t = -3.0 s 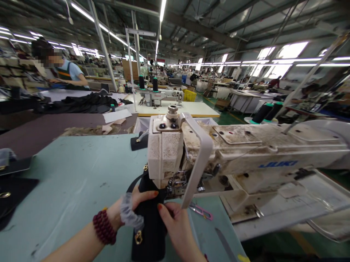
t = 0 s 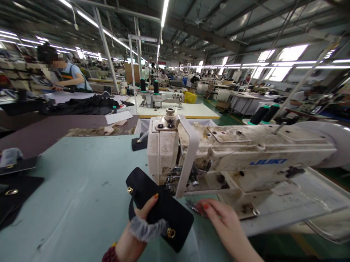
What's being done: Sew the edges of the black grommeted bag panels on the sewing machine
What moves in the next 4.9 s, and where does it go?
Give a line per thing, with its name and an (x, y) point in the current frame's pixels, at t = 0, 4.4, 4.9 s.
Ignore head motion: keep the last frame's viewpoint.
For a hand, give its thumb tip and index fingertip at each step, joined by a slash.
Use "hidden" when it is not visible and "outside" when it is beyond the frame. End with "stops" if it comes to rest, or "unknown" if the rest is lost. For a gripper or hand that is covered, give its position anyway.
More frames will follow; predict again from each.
right hand: (207, 205)/(200, 205) (322, 128)/(325, 131) (340, 125)/(333, 138)

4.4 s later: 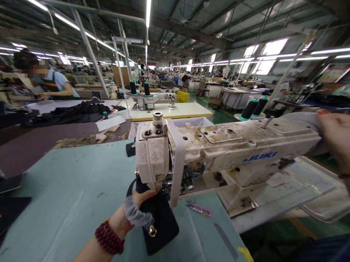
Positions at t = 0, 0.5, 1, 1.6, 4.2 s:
white sewing machine handwheel: (314, 132) (313, 133) (322, 134) stops
right hand: (306, 117)/(310, 120) (322, 114)/(318, 126) unknown

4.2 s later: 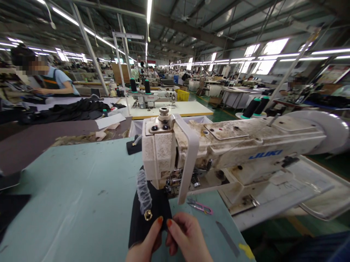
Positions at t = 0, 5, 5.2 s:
black grommeted bag panel with wrapped handle: (149, 207) (139, 205) (129, 217)
left hand: (160, 223)/(160, 228) (149, 212)/(153, 184) (152, 224)/(157, 191)

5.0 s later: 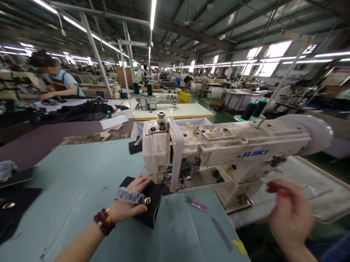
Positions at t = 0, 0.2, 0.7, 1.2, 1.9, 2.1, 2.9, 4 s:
black grommeted bag panel with wrapped handle: (140, 199) (130, 208) (124, 214) (126, 211) (127, 204) (128, 203) (128, 205) (128, 202)
left hand: (148, 206)/(153, 181) (151, 215)/(156, 186) (154, 211)/(157, 189) (155, 203)/(154, 191) (155, 194)/(152, 189) (156, 200)/(153, 190) (156, 203)/(154, 190) (157, 197)/(154, 188)

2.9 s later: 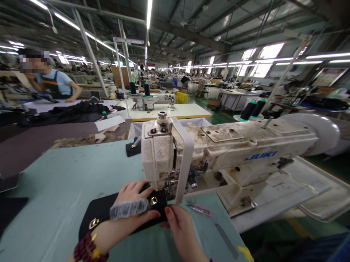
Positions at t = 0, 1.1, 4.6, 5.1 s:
black grommeted bag panel with wrapped handle: (125, 214) (125, 211) (136, 216) (134, 220)
right hand: (167, 208)/(163, 221) (167, 210)/(166, 229) (165, 200)/(162, 215) (165, 206)/(165, 219)

